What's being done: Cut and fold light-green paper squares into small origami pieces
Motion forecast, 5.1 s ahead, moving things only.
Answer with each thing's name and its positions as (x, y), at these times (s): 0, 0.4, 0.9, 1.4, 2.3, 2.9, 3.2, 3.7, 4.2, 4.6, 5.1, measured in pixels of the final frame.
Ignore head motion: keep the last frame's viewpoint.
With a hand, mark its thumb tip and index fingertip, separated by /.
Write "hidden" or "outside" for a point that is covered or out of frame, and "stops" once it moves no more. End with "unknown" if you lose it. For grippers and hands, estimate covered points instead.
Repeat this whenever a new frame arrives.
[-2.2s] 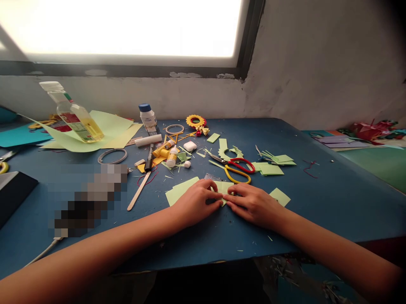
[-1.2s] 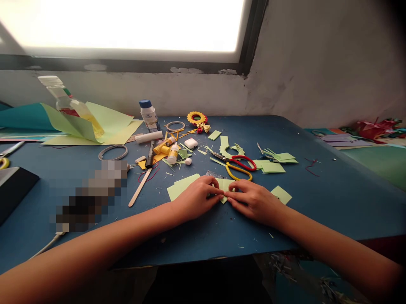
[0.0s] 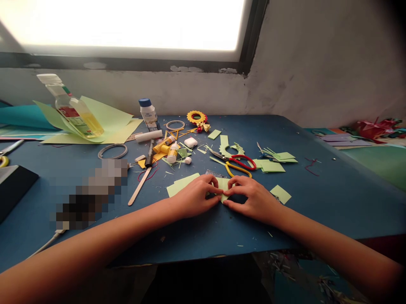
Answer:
clear plastic ruler: hidden hidden hidden (212, 175) (212, 175) (212, 175) (212, 175) (212, 175) (212, 175) (240, 186) (240, 176)
left hand: (221, 198)/(227, 197) (223, 199)/(226, 198) (225, 200)/(226, 200) (224, 199)/(223, 202) (217, 209)/(225, 203) (217, 211)/(227, 204) (219, 214)/(227, 201) (218, 211)/(222, 207) (218, 212)/(222, 209) (217, 217)/(228, 206) (216, 222)/(228, 207)
right hand: (226, 200)/(224, 198) (227, 198)/(223, 197) (227, 197)/(221, 195) (228, 198)/(223, 196) (229, 197)/(223, 195) (229, 197)/(222, 193) (229, 197)/(222, 194) (232, 207)/(226, 205) (239, 194)/(235, 197) (241, 191)/(236, 188) (244, 180)/(241, 175)

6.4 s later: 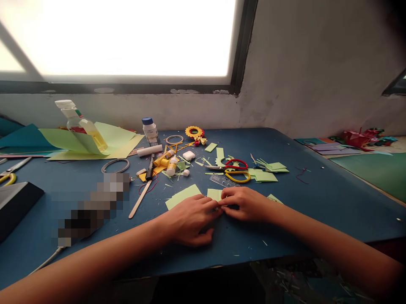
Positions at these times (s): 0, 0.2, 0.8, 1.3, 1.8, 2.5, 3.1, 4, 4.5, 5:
left hand: (212, 233)/(222, 216) (211, 233)/(225, 215) (213, 235)/(224, 213) (213, 234)/(224, 213) (214, 235)/(221, 219) (214, 213)/(209, 206) (214, 219)/(218, 217) (228, 260)/(224, 233) (227, 259)/(225, 232) (227, 255)/(225, 230)
right hand: (224, 209)/(218, 211) (225, 206)/(221, 207) (226, 205)/(219, 206) (225, 207)/(217, 206) (219, 206)/(223, 209) (219, 205)/(224, 210) (219, 205)/(222, 207) (214, 205)/(224, 200) (207, 196)/(220, 198) (225, 213)/(237, 215)

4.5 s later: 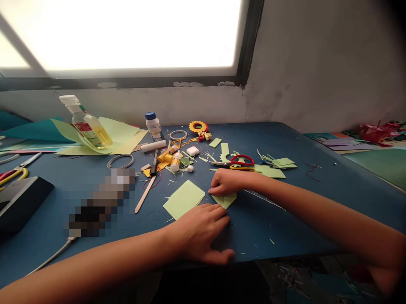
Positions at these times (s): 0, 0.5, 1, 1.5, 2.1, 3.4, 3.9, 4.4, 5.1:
folded light-green paper piece: (225, 199) (223, 196) (224, 195) (225, 194) (222, 198) (224, 209) (229, 219) (216, 194) (216, 196)
left hand: (233, 257)/(230, 230) (233, 253)/(230, 227) (229, 236)/(231, 222) (221, 208)/(225, 206) (217, 199)/(220, 190) (220, 209)/(219, 197) (221, 221)/(223, 205) (206, 189)/(211, 188) (210, 197)/(212, 196)
right hand: (212, 193)/(225, 195) (230, 210)/(243, 213) (239, 194)/(248, 200) (226, 189)/(224, 179) (228, 195)/(223, 189) (229, 199)/(223, 198) (230, 210)/(223, 202) (221, 191)/(215, 186) (224, 198)/(217, 194)

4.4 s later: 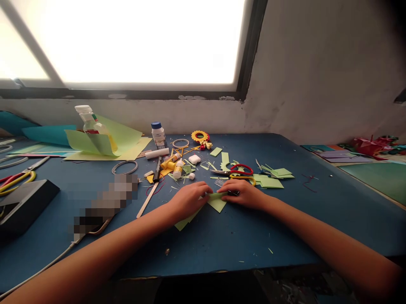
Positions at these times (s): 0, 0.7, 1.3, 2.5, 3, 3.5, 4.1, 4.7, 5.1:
left hand: (207, 196)/(212, 195) (211, 204)/(213, 203) (210, 208)/(213, 207) (211, 199)/(214, 196) (210, 199)/(218, 201) (209, 207)/(210, 208) (211, 208)/(214, 205) (209, 212)/(214, 205) (206, 212)/(215, 208)
right hand: (222, 198)/(216, 193) (225, 205)/(217, 202) (224, 205)/(216, 201) (222, 199)/(219, 197) (225, 198)/(220, 201) (228, 200)/(220, 202) (228, 200)/(219, 204) (228, 201)/(216, 200) (235, 197)/(225, 201)

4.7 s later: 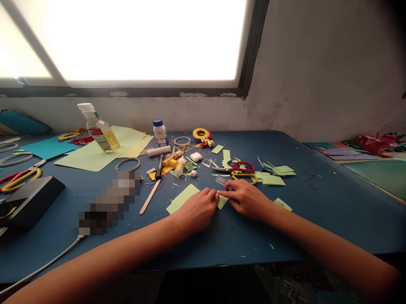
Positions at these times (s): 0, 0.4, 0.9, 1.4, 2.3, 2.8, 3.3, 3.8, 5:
folded light-green paper piece: (221, 201) (221, 201) (218, 201) (218, 198) (217, 199) (219, 200) (218, 200) (220, 193) (225, 219)
left hand: (210, 208)/(216, 201) (208, 208)/(216, 204) (200, 206)/(209, 200) (210, 193)/(213, 193) (211, 199)/(212, 199) (211, 202)/(210, 204) (213, 200)/(213, 199) (214, 195)/(214, 196) (219, 224)/(212, 221)
right hand: (229, 197)/(218, 196) (237, 193)/(226, 198) (227, 200)/(229, 199) (225, 193)/(223, 195) (224, 200)/(224, 200) (224, 198)/(219, 196) (223, 199)/(223, 201) (225, 194)/(224, 196) (234, 222)/(227, 212)

